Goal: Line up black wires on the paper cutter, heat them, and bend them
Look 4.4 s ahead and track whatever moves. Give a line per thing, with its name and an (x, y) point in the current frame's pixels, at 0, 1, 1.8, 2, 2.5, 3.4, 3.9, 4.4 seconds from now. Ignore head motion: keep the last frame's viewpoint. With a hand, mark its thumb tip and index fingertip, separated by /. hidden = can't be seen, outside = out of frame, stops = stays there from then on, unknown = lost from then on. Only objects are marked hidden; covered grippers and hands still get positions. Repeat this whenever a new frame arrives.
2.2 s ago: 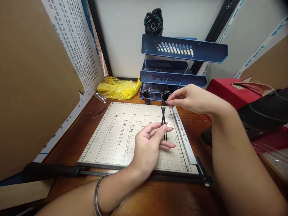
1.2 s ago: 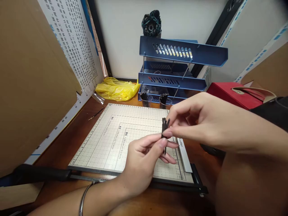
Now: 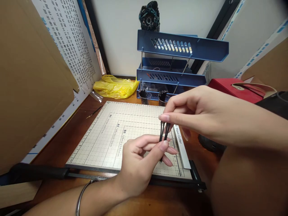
right hand: (159, 120)/(169, 129) (172, 126)/(167, 122) (171, 122)/(169, 119) (171, 125)/(168, 122) (170, 124)/(169, 127) (167, 120)/(170, 128) (168, 126)/(169, 131) (169, 124)/(169, 132)

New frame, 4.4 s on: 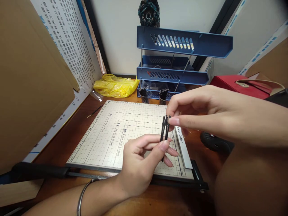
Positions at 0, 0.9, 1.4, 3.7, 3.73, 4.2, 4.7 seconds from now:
left hand: (168, 141)/(171, 143) (168, 140)/(172, 142) (169, 142)/(173, 144) (167, 140)/(176, 141) (167, 140)/(176, 141) (167, 140)/(175, 144) (173, 141)/(179, 144)
right hand: (169, 123)/(169, 131) (175, 129)/(174, 133) (175, 126)/(174, 128) (166, 125)/(170, 131) (166, 125)/(170, 131) (172, 127)/(164, 134) (164, 129)/(168, 134)

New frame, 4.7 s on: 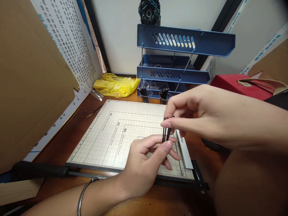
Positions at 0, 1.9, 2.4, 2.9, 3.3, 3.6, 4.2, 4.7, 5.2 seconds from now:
small bunch of black wires: (166, 138) (163, 138) (162, 138) (162, 139) (160, 137) (159, 136) (161, 139) (163, 142) (164, 143)
left hand: (174, 141)/(179, 144) (171, 138)/(177, 144) (171, 142)/(172, 144) (173, 142)/(172, 143) (170, 140)/(172, 143) (169, 138)/(168, 142) (169, 139)/(166, 149) (173, 144)/(164, 153) (172, 144)/(166, 152)
right hand: (164, 129)/(169, 134) (172, 130)/(169, 137) (172, 135)/(169, 147) unknown

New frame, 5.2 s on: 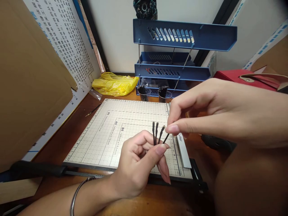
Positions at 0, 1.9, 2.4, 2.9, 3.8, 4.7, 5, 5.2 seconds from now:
small bunch of black wires: (158, 142) (157, 133) (157, 133) (161, 137) (151, 132) (155, 132) (152, 131) (143, 126)
left hand: (167, 143)/(161, 152) (169, 134)/(174, 132) (168, 132)/(174, 139) (173, 139)/(175, 148) (163, 132)/(167, 145) (167, 132)/(169, 146) (161, 130)/(165, 140) (152, 125)/(159, 131)

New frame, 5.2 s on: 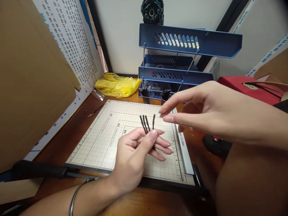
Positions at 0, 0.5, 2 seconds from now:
right hand: (163, 117)/(161, 120) (152, 120)/(155, 121) (151, 121)/(161, 131)

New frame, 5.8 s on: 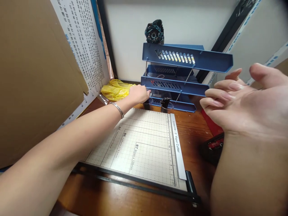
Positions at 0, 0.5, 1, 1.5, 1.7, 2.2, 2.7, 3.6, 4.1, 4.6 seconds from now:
clear plastic cup of black wires: (147, 103) (141, 104) (143, 105) (145, 104) (145, 102) (144, 101) (151, 101) (165, 103) (150, 113) (143, 120)
right hand: (238, 68)/(239, 75) (263, 57)/(251, 73) (261, 57)/(257, 73) (264, 52)/(257, 73) (262, 51)/(257, 73) outside/(281, 67) (166, 110)/(165, 100) (160, 118)/(159, 94) (161, 125)/(142, 82) (162, 130)/(149, 110)

